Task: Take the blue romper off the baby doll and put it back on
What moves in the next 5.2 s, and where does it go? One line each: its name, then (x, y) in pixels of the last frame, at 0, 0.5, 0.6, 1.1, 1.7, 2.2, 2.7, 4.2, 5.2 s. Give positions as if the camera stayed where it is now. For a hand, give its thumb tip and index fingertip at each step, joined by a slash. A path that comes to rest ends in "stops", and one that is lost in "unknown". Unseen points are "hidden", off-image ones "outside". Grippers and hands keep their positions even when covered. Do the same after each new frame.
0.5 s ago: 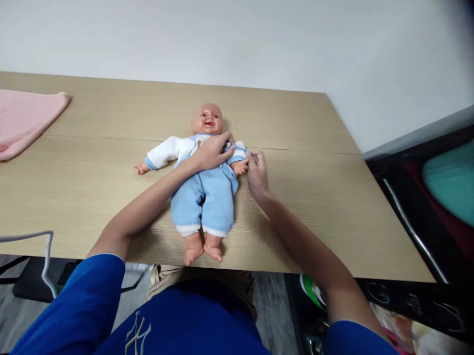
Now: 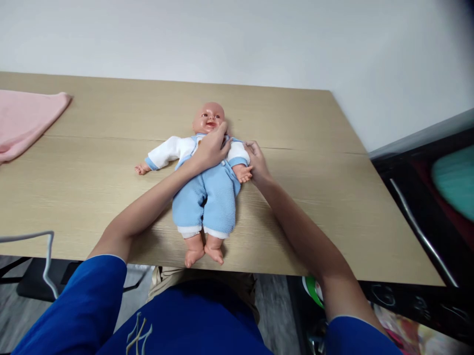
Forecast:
left hand: (230, 140)/(232, 137) (221, 139)/(228, 131) (221, 139)/(229, 131) (224, 140)/(231, 132) (227, 132)/(222, 129) (178, 164)/(178, 166) (177, 161)/(175, 161) (219, 256)/(221, 223) (239, 168)/(243, 144)
right hand: (240, 141)/(241, 148) (235, 139)/(236, 141) (232, 155)/(239, 144) (272, 153)/(277, 152) (257, 157)/(269, 145) (235, 167)/(237, 169) (233, 168)/(245, 161) (219, 250)/(232, 227) (254, 168)/(263, 150)

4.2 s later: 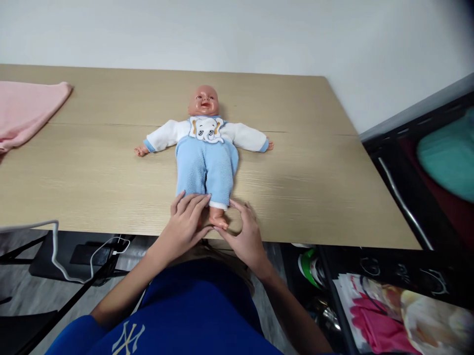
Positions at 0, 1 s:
left hand: (215, 225)/(216, 193) (235, 150)/(238, 126)
right hand: (216, 223)/(227, 201) (248, 148)/(257, 133)

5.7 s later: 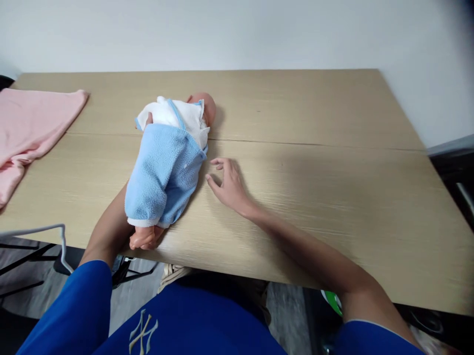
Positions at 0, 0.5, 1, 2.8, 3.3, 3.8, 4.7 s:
baby doll: hidden hidden hidden (255, 227) outside (201, 316) (206, 328)
blue romper with elephant bib: hidden hidden hidden (257, 267) outside (239, 311) (244, 335)
right hand: (208, 174)/(209, 163) (241, 185)/(243, 179) (247, 177)/(252, 171) (312, 252)/(332, 201) outside outside/(200, 327) outside

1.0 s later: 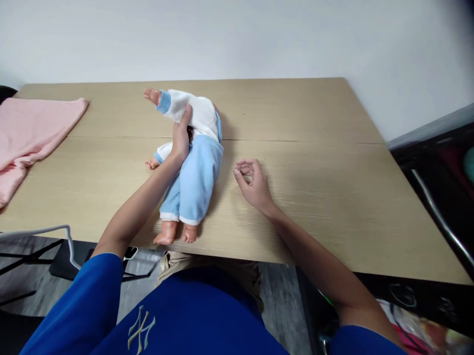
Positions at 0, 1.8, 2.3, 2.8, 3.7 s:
baby doll: hidden (236, 204) (195, 351) (196, 301) (200, 308)
blue romper with elephant bib: hidden (239, 237) (232, 321) (231, 293) (235, 311)
right hand: (234, 170)/(238, 165) (280, 219)/(294, 178) outside/(194, 349) (195, 353)/(195, 311) outside

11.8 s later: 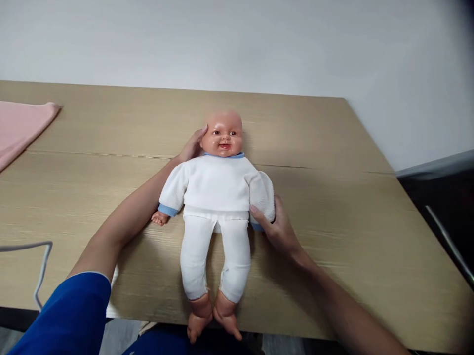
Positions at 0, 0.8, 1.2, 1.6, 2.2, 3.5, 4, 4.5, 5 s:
blue romper with elephant bib: hidden hidden hidden hidden hidden outside (249, 337) (243, 317) outside
left hand: (207, 121)/(226, 128) (206, 119)/(218, 124) (212, 128)/(216, 127) (211, 124)/(218, 127) (212, 126)/(217, 128) (257, 200)/(243, 197) outside/(224, 348) unknown
right hand: (250, 204)/(256, 186) (251, 206)/(257, 196) (252, 205)/(257, 195) (252, 206)/(257, 197) (251, 205)/(256, 196) (274, 200)/(280, 181) (270, 340)/(267, 330) (263, 298)/(259, 289) outside

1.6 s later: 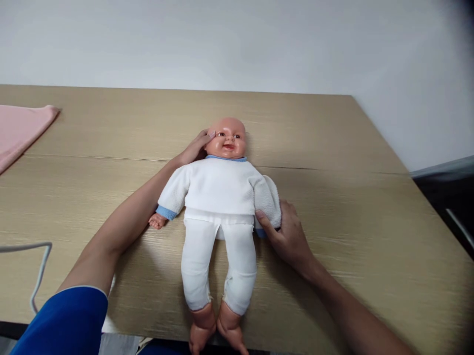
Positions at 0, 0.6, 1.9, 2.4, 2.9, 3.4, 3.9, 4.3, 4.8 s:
baby doll: (220, 213) (219, 212) (222, 223) stops
blue romper with elephant bib: hidden hidden outside outside (248, 330) outside hidden outside outside
left hand: (212, 124)/(220, 128) (214, 127)/(219, 129) (265, 209)/(248, 203) outside unknown
right hand: (256, 210)/(261, 201) (256, 210)/(261, 200) (281, 204)/(287, 184) outside/(275, 346) (270, 310)/(266, 299) outside outside outside outside

